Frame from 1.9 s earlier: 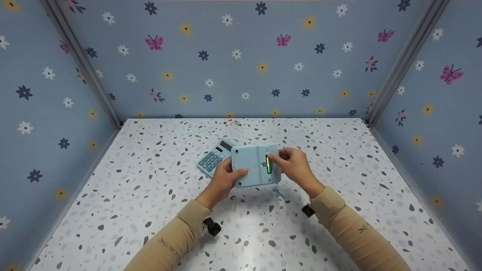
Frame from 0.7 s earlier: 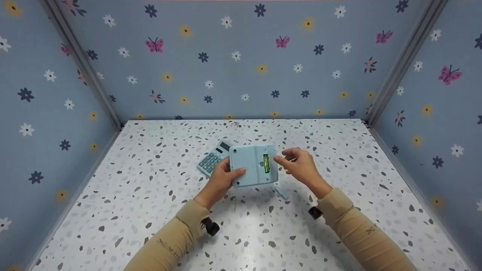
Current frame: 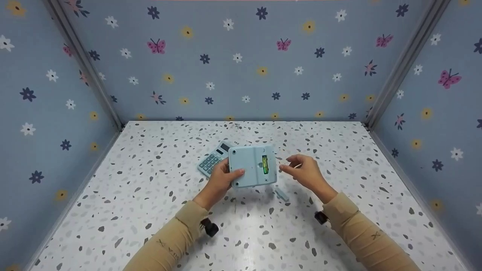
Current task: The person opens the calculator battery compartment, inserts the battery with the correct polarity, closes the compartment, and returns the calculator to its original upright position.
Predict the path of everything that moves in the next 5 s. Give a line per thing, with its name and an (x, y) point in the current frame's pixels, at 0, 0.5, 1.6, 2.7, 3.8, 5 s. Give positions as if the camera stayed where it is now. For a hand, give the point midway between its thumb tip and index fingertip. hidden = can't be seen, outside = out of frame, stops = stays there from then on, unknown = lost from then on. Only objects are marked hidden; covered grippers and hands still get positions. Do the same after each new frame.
light blue battery cover: (282, 195) (282, 195) (282, 195) (279, 194) (285, 167) (272, 163)
right hand: (278, 160) (279, 167) (273, 186) (272, 192) (277, 164) (267, 159)

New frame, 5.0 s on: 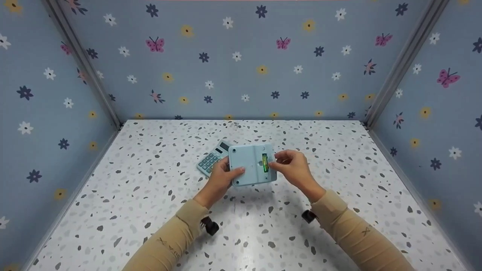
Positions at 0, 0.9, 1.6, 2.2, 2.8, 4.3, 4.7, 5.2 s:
right hand: (266, 158) (259, 158) (260, 160) (261, 159) (266, 154) (270, 146) stops

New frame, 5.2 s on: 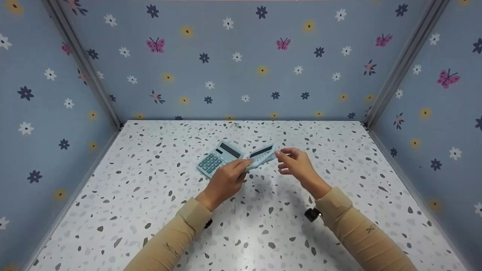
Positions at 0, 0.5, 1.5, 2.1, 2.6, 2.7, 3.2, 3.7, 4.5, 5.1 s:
left hand: (244, 163) (248, 166) (249, 168) (246, 166) (248, 167) (248, 167) (247, 165) (250, 163) (251, 163) (254, 168)

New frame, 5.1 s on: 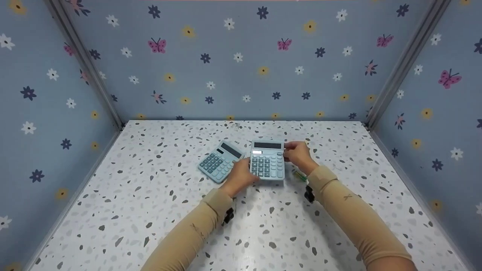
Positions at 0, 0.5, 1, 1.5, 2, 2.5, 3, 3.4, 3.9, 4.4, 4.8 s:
left hand: (255, 168) (252, 173) (252, 175) (254, 175) (250, 167) (242, 156) (228, 151) (219, 150) (210, 148) (205, 148) (204, 150)
right hand: (278, 146) (277, 151) (277, 153) (277, 153) (276, 147) (270, 142) (263, 141) (256, 145) (246, 156) (238, 163) (234, 164)

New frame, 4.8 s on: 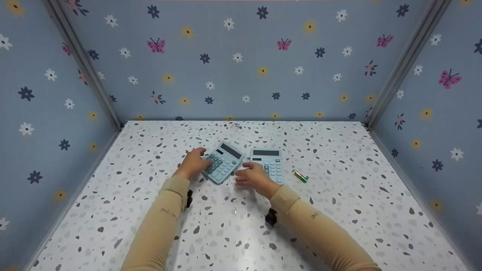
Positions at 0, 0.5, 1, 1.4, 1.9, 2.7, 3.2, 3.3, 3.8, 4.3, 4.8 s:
light blue calculator: (221, 162) (221, 162) (221, 162) (221, 162) (221, 160) (229, 153) (237, 150) (238, 150) (246, 153) (253, 156) (256, 161)
left hand: (203, 151) (204, 151) (205, 152) (204, 151) (201, 148) (208, 143) (215, 140) (217, 141) (225, 144) (231, 147) (234, 152)
right hand: (234, 165) (231, 164) (229, 165) (228, 164) (230, 161) (240, 151) (249, 147) (251, 147) (259, 149) (266, 152) (269, 155)

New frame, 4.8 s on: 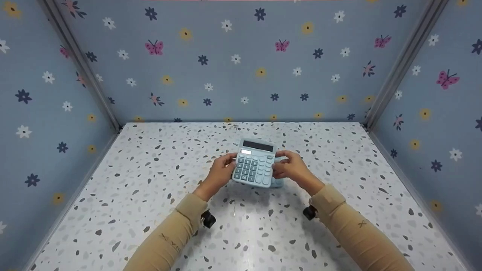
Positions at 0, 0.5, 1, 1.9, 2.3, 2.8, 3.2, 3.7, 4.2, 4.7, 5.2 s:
light blue calculator: (255, 163) (258, 170) (260, 182) (264, 186) (268, 183) (270, 181) (269, 182) (269, 181) (269, 177) (263, 172) (260, 166)
left hand: (233, 154) (236, 159) (240, 166) (245, 169) (246, 171) (249, 180) (253, 182) (255, 182) (253, 178) (250, 171) (246, 165)
right hand: (267, 157) (269, 155) (268, 159) (271, 165) (275, 164) (277, 165) (275, 168) (274, 168) (273, 162) (275, 149) (273, 150)

